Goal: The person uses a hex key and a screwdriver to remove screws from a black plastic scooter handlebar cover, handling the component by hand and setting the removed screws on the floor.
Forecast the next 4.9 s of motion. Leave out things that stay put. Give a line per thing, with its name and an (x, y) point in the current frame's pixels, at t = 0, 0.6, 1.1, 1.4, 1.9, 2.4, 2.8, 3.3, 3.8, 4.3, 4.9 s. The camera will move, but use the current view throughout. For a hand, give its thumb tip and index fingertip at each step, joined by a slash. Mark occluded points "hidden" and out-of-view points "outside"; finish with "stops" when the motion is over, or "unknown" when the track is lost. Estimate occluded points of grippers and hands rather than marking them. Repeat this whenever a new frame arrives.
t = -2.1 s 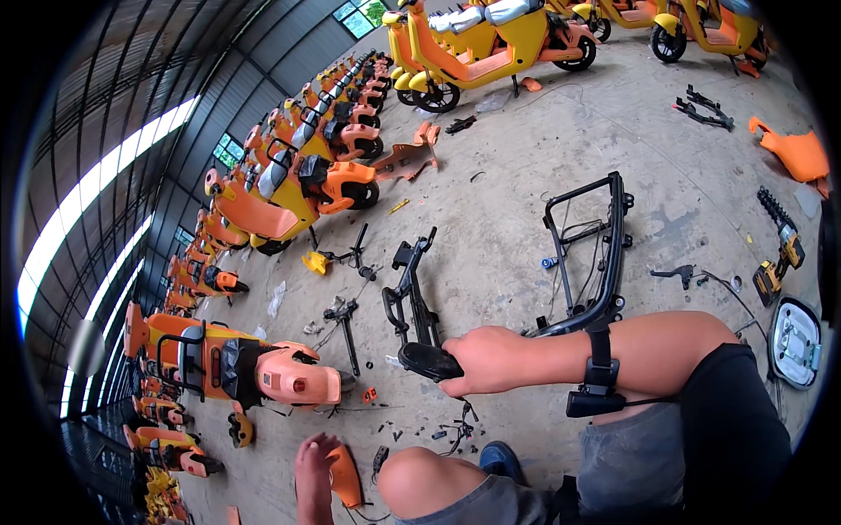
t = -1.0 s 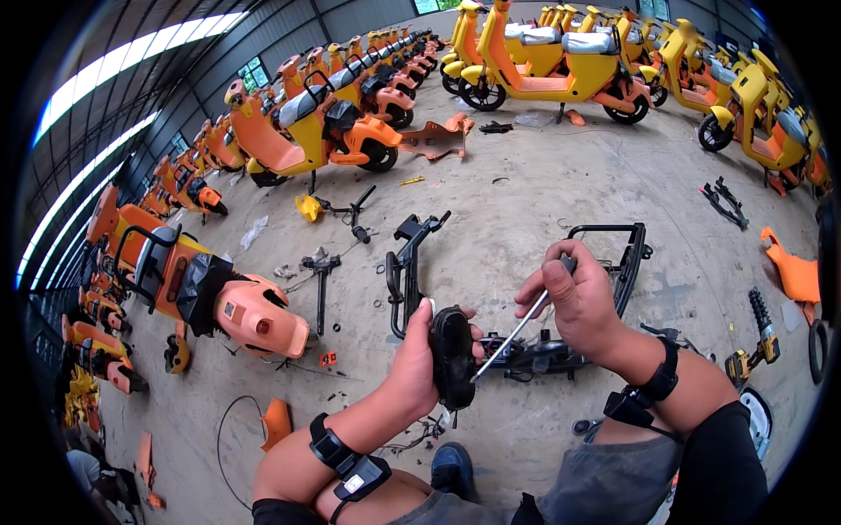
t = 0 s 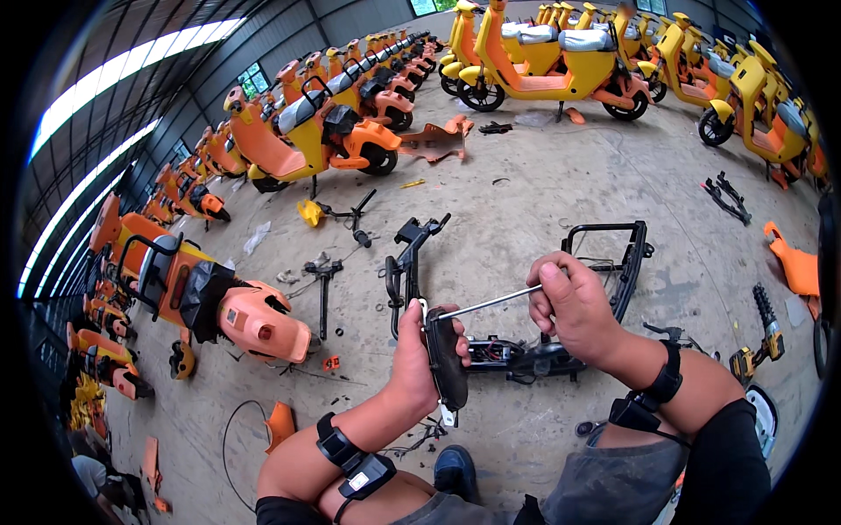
long screwdriver with black and red handle: (522, 293) (510, 304) (513, 306) (497, 317) (513, 303) (511, 310) (508, 311) (511, 309) stops
left hand: (413, 301)/(456, 309) (410, 303)/(450, 312) (413, 305)/(451, 314) (427, 315)/(465, 328) (420, 307)/(458, 317) stops
right hand: (543, 267)/(531, 286) (527, 275)/(522, 304) (525, 279)/(528, 308) (515, 324)/(509, 307) (525, 291)/(527, 270) (518, 297)/(520, 277) (519, 300)/(515, 281) (520, 294)/(515, 272) (519, 296)/(518, 271) (525, 282)/(519, 267) (525, 289)/(518, 264)

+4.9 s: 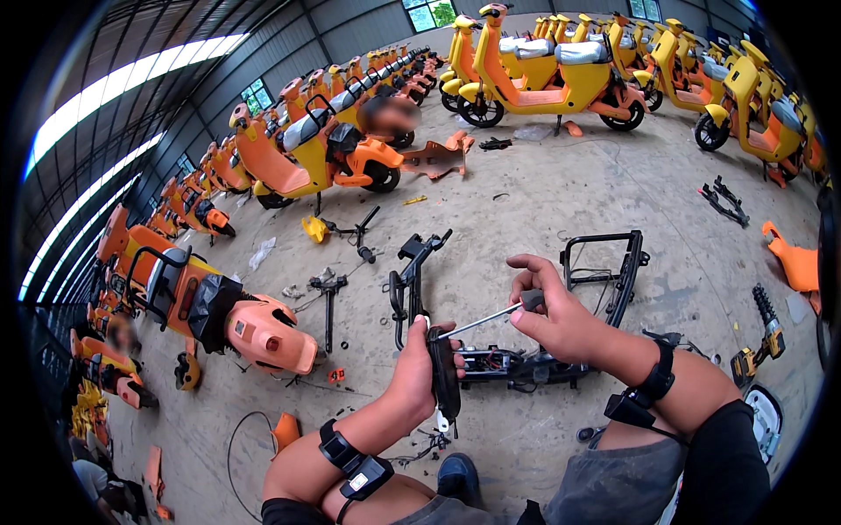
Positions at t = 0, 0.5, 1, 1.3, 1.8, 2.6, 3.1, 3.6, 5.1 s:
black plastic cover with metal bracket: (443, 374) (440, 374) (442, 376) (445, 374) (445, 378) (441, 378) (442, 378) (442, 378) (441, 392)
long screwdriver with black and red handle: (502, 312) (501, 315) (506, 317) (506, 314) (508, 321) (505, 319) (506, 318) (504, 315) (520, 303)
right hand: (514, 297)/(508, 275) (515, 303)/(505, 283) (519, 299)/(508, 288) (521, 293)/(512, 282) (521, 292)/(513, 289) (518, 297)/(515, 286) (519, 299)/(514, 285) (518, 309)/(514, 282) (538, 278)/(529, 275)

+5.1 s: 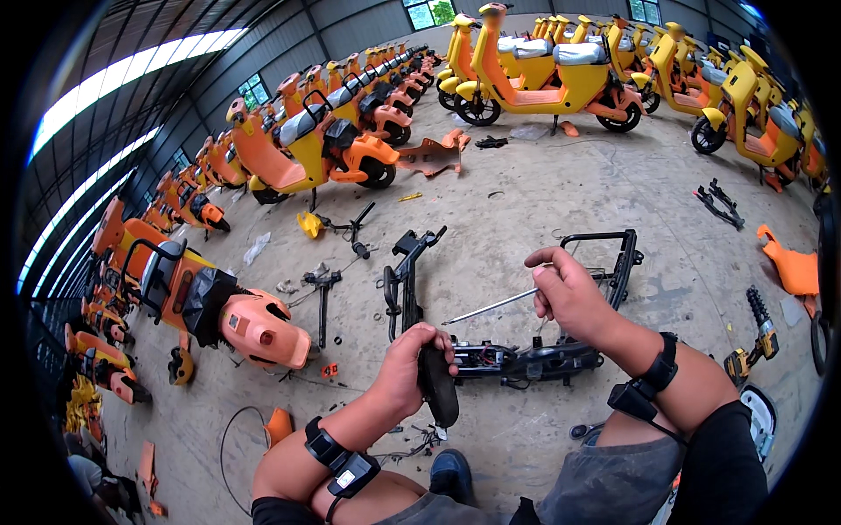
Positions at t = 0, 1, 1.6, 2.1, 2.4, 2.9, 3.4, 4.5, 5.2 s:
black plastic cover with metal bracket: (438, 383) (442, 386) (463, 400) (458, 400) (453, 410) (444, 386) (456, 356) (459, 355) (454, 361)
long screwdriver with black and red handle: (518, 297) (536, 292) (511, 331) (501, 328) (496, 326) (490, 324) (483, 372) (527, 309) (515, 310)
left hand: (427, 321)/(440, 342) (446, 332)/(451, 343) (467, 327)/(479, 339) (428, 305)/(445, 333) (431, 316)/(447, 344) (414, 309)/(437, 338) (410, 301)/(439, 314) (425, 306)/(463, 317) (430, 307)/(466, 326)
right hand: (536, 272)/(527, 268) (514, 301)/(518, 298) (482, 338)/(486, 328) (513, 436)/(520, 433) (521, 451)/(530, 449) (476, 343)/(480, 324) (456, 399)/(475, 366) (543, 242)/(536, 276) (529, 267)/(520, 290)

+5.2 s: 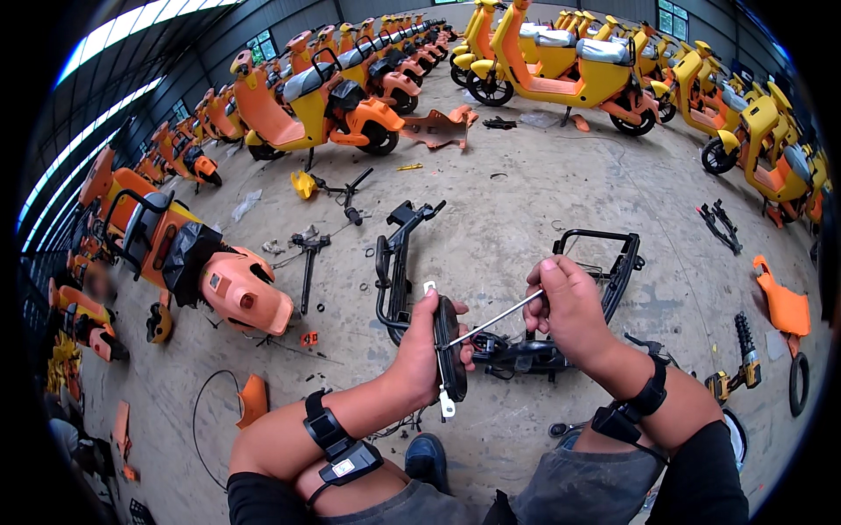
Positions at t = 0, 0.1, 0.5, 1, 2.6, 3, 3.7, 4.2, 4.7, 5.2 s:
long screwdriver with black and red handle: (523, 303) (523, 303) (523, 303) (515, 318) (514, 318) (516, 320) (518, 322) (518, 323) (519, 321) (518, 316)
left hand: (430, 288)/(465, 312) (430, 289)/(465, 312) (427, 289)/(461, 311) (417, 291)/(445, 313) (429, 295)/(461, 320) (426, 293)/(458, 319) stops
right hand: (546, 260)/(530, 283) (545, 261)/(529, 283) (545, 263)/(525, 287) (531, 288)/(527, 303) (538, 299)/(528, 278) (544, 302)/(533, 277) (526, 312)/(525, 289) (531, 309)/(533, 279) (532, 307)/(528, 280) (540, 293)/(529, 275)

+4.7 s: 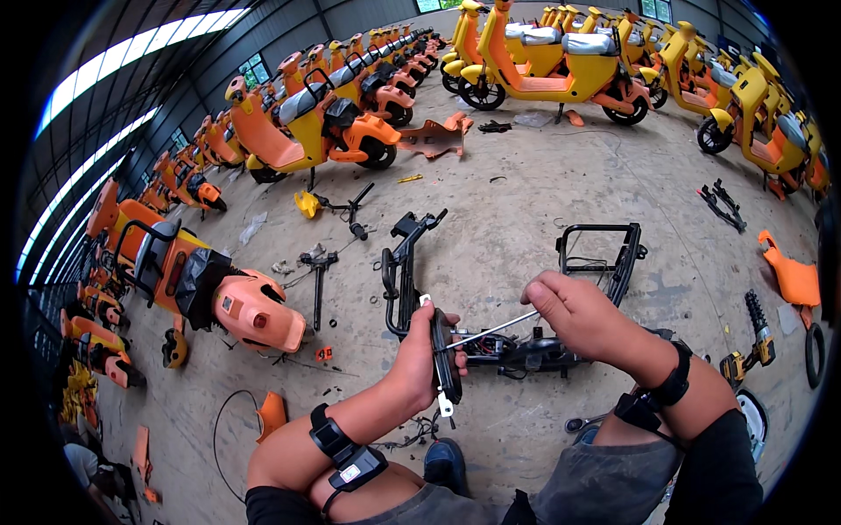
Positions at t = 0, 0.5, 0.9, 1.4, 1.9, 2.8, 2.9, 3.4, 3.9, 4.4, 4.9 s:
black plastic cover with metal bracket: (445, 356) (447, 356) (446, 356) (448, 354) (449, 355) (447, 356) (448, 356) (450, 355) (450, 355) (446, 353) (449, 338)
long screwdriver with black and red handle: (520, 319) (518, 314) (519, 317) (518, 309) (520, 309) (518, 317) (518, 311) (522, 311) (525, 307) (547, 296) (514, 354)
right hand: (532, 304)/(527, 279) (536, 289)/(527, 273) (531, 297)/(525, 279) (534, 288)/(530, 265) (535, 286)/(525, 268) (531, 295)/(524, 286) (537, 283)/(525, 271) (539, 289)/(522, 279) (542, 286)/(522, 275) (550, 255)/(546, 258) (522, 352)/(517, 342)

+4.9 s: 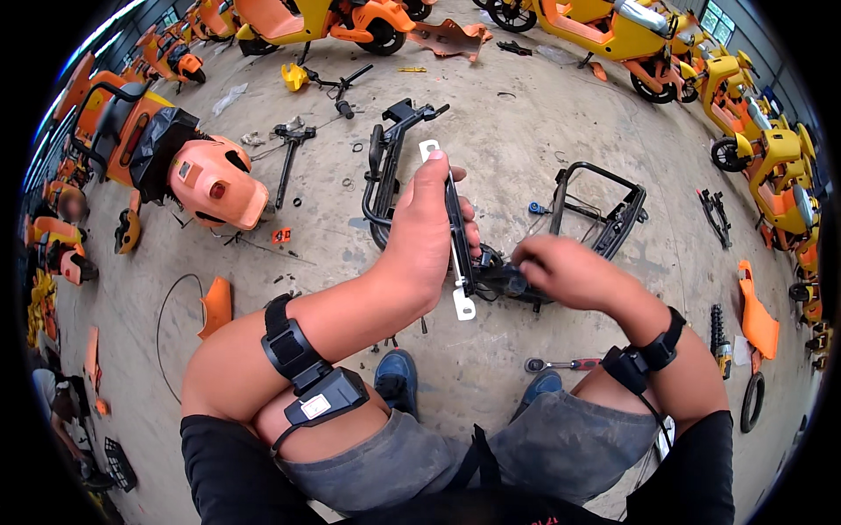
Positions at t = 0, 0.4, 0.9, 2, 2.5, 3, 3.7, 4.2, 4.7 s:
black plastic cover with metal bracket: (457, 232) (468, 233) (459, 242) (479, 245) (457, 244) (424, 234) stops
long screwdriver with black and red handle: (514, 272) hidden hidden hidden (582, 189) (559, 248) (539, 258) stops
left hand: (434, 154)/(463, 179) (435, 147)/(464, 172) (426, 156)/(452, 181) (450, 161)/(471, 190) (432, 167)/(492, 186) (394, 163)/(450, 178) stops
right hand: (525, 271)/(519, 259) (461, 347)/(461, 345) (462, 376)/(473, 368) (465, 324)/(463, 317) (601, 159)/(608, 171) (596, 220)/(582, 225) (564, 238)/(555, 239) stops

